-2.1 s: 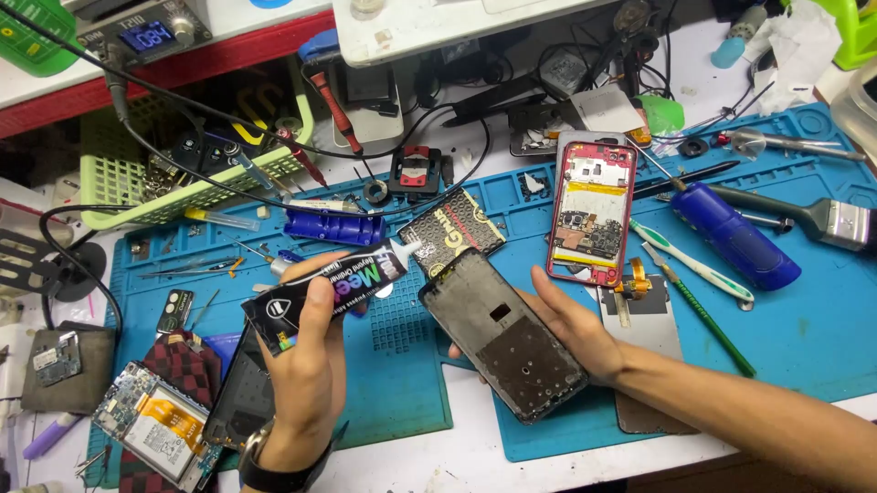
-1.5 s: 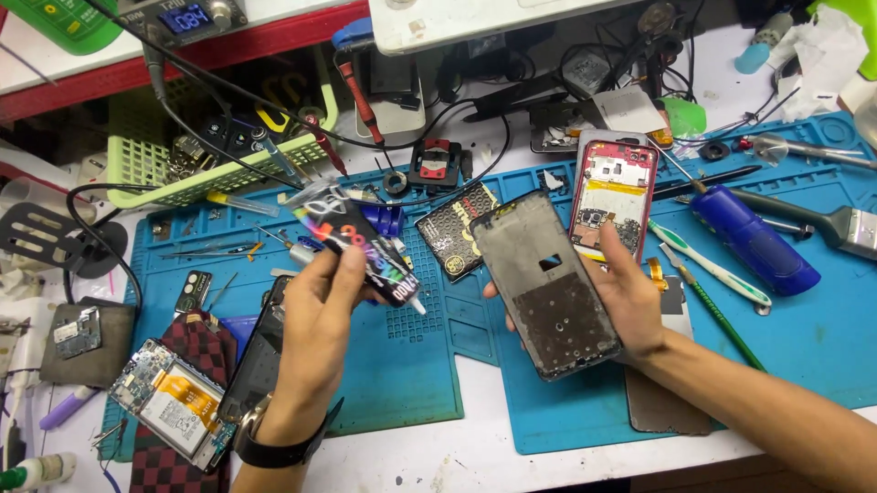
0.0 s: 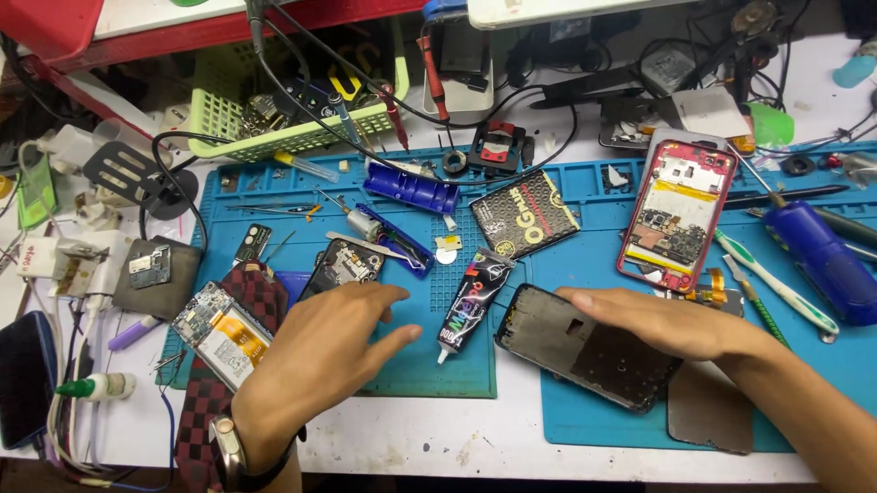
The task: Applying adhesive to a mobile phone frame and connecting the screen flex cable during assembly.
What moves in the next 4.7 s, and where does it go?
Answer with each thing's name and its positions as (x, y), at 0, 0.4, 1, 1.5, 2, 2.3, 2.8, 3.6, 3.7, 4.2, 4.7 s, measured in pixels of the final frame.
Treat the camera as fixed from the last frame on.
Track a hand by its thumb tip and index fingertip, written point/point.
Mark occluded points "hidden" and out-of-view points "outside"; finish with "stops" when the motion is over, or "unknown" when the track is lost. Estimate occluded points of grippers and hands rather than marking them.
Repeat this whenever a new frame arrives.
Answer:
black adhesive tube: (473, 300) (473, 300) (473, 300) (462, 309) (440, 323) (423, 297) (566, 277) (574, 281) stops
gray phone frame: (586, 348) (582, 349) (566, 345) (574, 350) stops
small white tube cap: (449, 222) (449, 222) (449, 222) hidden hidden hidden hidden (505, 270) stops
left hand: (416, 334)/(406, 298) (325, 310)/(323, 281) (362, 323)/(361, 278) (442, 241)/(462, 221) (433, 205)/(441, 202) (397, 177)/(408, 171) (495, 269)/(506, 250) (495, 275)/(505, 265) stops
right hand: (594, 303)/(565, 292) (578, 311)/(558, 294) (555, 317)/(540, 304) (498, 329)/(455, 296) (477, 318)/(441, 298) (451, 301)/(434, 286) (566, 297)/(548, 247) (564, 301)/(560, 245) stops

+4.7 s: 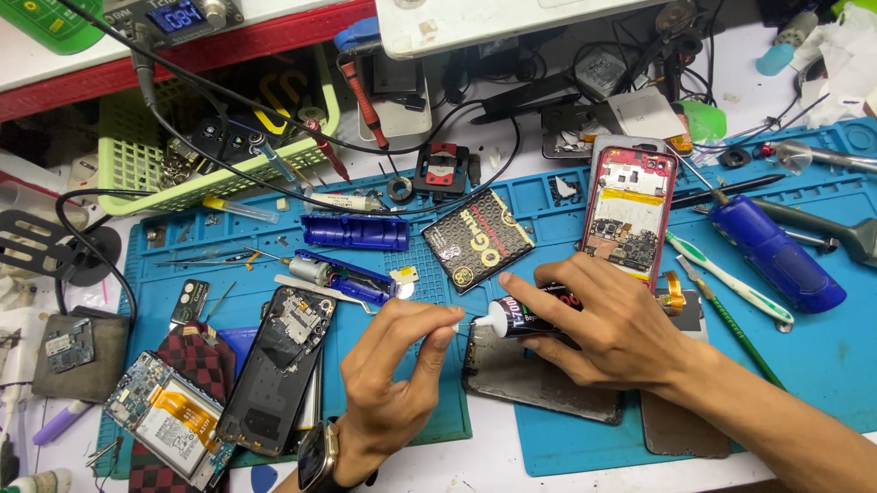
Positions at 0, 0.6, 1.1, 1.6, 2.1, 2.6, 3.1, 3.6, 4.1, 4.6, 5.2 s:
black adhesive tube: (532, 314) (532, 312) (531, 314) (531, 318) (534, 315) (525, 317) (529, 317) (516, 320) (488, 243) (454, 235) (456, 235)
small white tube cap: (456, 326) (459, 322) (459, 323) (471, 327) (464, 319) (470, 325) (474, 327) (473, 326) (431, 285) (414, 284) hidden
left hand: (448, 329)/(455, 315) (449, 333)/(456, 315) (449, 331)/(457, 317) (475, 337)/(474, 320) (480, 335)/(471, 316) (477, 326)/(452, 339) (483, 335)/(458, 331) (484, 337)/(460, 338) (442, 293)/(425, 296) (430, 284)/(406, 299) (511, 366)/(487, 288)
right hand: (524, 337)/(508, 282) (524, 338)/(509, 282) (524, 340)/(506, 285) (513, 338)/(502, 292) (522, 324)/(507, 287) (515, 331)/(496, 295) (534, 314)/(503, 291) (504, 343)/(499, 292) (549, 270)/(532, 242) (528, 434)/(478, 321) (557, 418)/(498, 315)

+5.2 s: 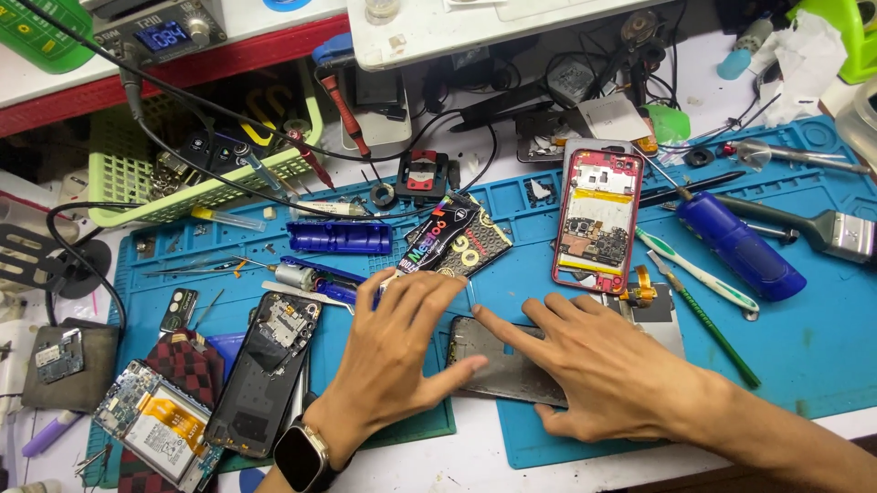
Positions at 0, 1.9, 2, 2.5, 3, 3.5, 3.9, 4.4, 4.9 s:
gray phone frame: (513, 364) (523, 354) (523, 354) (523, 354) (515, 357) (505, 355) (479, 310) (458, 306) (464, 330)
left hand: (488, 359)/(464, 284) (537, 449)/(519, 450) (512, 402)/(490, 402) (429, 307)/(398, 320) (412, 305)/(413, 304) (505, 420)/(477, 295) (475, 369)/(442, 267) (479, 381)/(422, 264) (406, 340)/(376, 289)
right hand: (537, 410)/(478, 313) outside outside (506, 346)/(514, 330) (549, 396)/(508, 307) (541, 383)/(482, 297) (529, 355)/(514, 213) (487, 385)/(467, 295) (506, 351)/(466, 292)

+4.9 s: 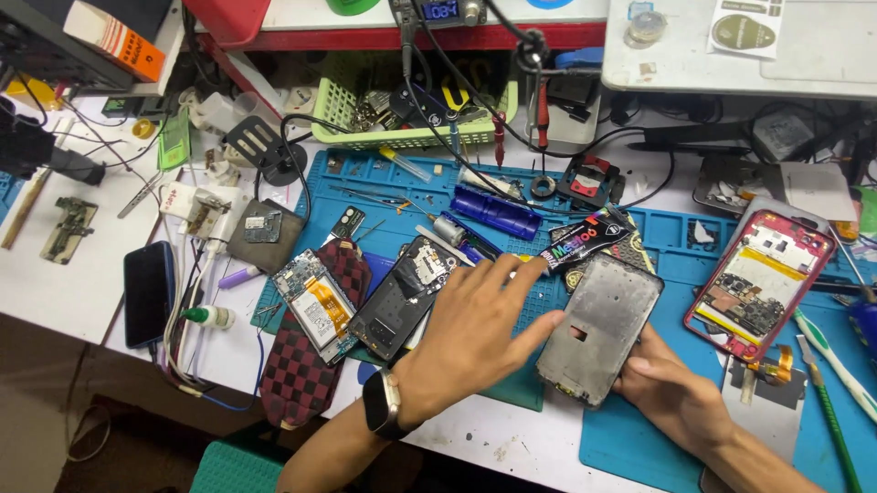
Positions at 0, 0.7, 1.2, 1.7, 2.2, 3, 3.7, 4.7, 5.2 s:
gray phone frame: (599, 329) (586, 345) (589, 343) (590, 345) (581, 344) (569, 361) (684, 371) (623, 346) (624, 346)
phone screen with orange flex cable: (758, 418) (758, 418) (758, 418) (758, 418) (758, 418) (758, 418) (758, 418) (801, 434) (797, 430)
black phone back housing: (403, 297) (415, 285) (378, 280) (384, 266) (410, 300) (421, 299) (430, 302) stops
left hand: (557, 318)/(541, 267) (425, 320)/(383, 261) (392, 304)/(351, 259) (400, 295)/(359, 256) (432, 341)/(388, 293) (432, 340)/(392, 299) (683, 342)/(669, 338) (619, 321)/(603, 303) (620, 328)/(598, 312)
right hand: (633, 361)/(602, 297) (623, 383)/(591, 316) (625, 382)/(594, 315) (626, 383)/(593, 318) (618, 380)/(589, 316) (608, 397)/(577, 325) (717, 411)/(675, 344) (729, 440)/(853, 378) (726, 444)/(841, 394)

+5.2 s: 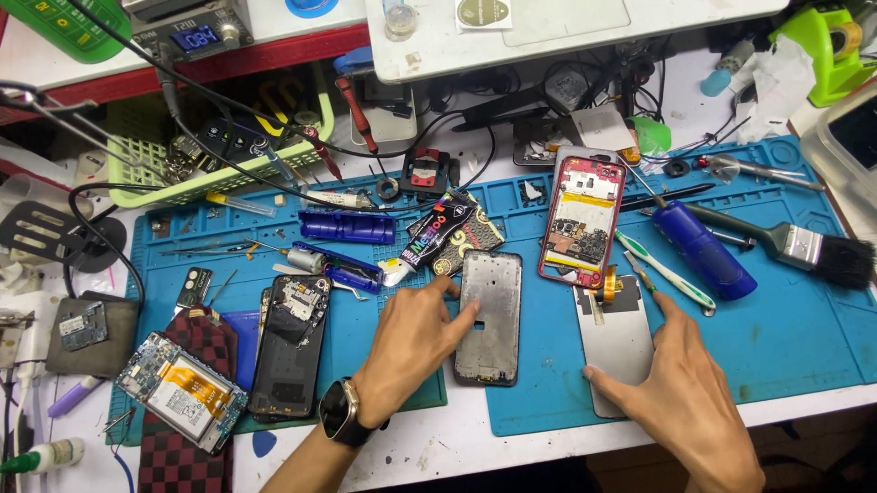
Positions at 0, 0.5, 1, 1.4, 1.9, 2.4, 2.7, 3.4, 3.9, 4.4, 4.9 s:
gray phone frame: (489, 318) (490, 316) (491, 319) (493, 322) (493, 322) (493, 322) (496, 314) (480, 303) (490, 302) (498, 282) (505, 277)
phone screen with orange flex cable: (618, 342) (626, 356) (564, 358) (485, 324) (472, 282) (450, 257) (446, 252) (411, 238) (403, 236) (403, 240) (408, 245)
left hand: (477, 304)/(460, 295) (469, 293)/(460, 301) (459, 278)/(465, 314) (460, 287)/(495, 302) (457, 306)/(482, 269) (436, 263)/(465, 247) (433, 261)/(462, 245) (410, 263)/(427, 219) (409, 265)/(418, 212) (446, 284)/(397, 210) (456, 288)/(396, 214)
right hand: (589, 372)/(655, 295) (637, 348)/(646, 335) (593, 364)/(591, 345) (538, 301)/(503, 300) (532, 272)/(528, 249) (539, 334)/(533, 272) (518, 347)/(517, 283) (506, 273)/(470, 260) (528, 309)/(471, 273) (523, 323)/(483, 250) (526, 310)/(491, 240)

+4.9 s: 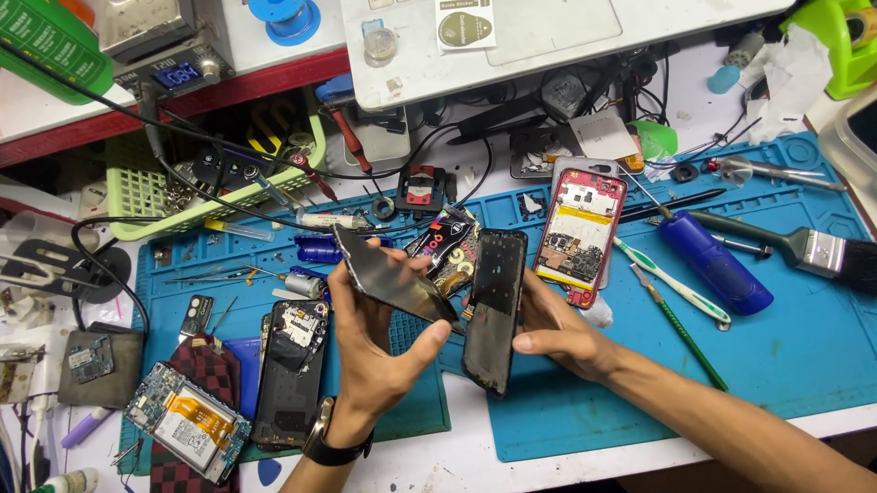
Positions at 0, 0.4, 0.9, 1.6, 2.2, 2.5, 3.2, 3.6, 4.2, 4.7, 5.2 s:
gray phone frame: (493, 311) (505, 309) (521, 296) (509, 310) (509, 306) (517, 304) (515, 299) (516, 315) (526, 308) stops
phone screen with orange flex cable: (395, 277) (389, 277) (422, 291) (425, 306) (404, 291) (412, 291) (434, 295) (460, 309) (487, 319) (491, 320) (498, 316)
left hand: (442, 325)/(378, 249) (440, 318)/(372, 251) (456, 334)/(407, 256) (430, 330)/(438, 270) (421, 327)/(409, 251) (430, 329)/(409, 252) (457, 339)/(426, 259) (478, 354)/(445, 275) (496, 365)/(469, 285) (500, 364)/(470, 279) (505, 365)/(474, 283)
right hand: (519, 342)/(484, 264) (542, 338)/(485, 266) (549, 333)/(505, 251) (528, 356)/(493, 259) (523, 355)/(501, 236) (530, 348)/(505, 235) (528, 344)/(509, 231) (513, 370)/(499, 283) (505, 378)/(489, 290) (504, 377)/(488, 284) (503, 376)/(485, 281)

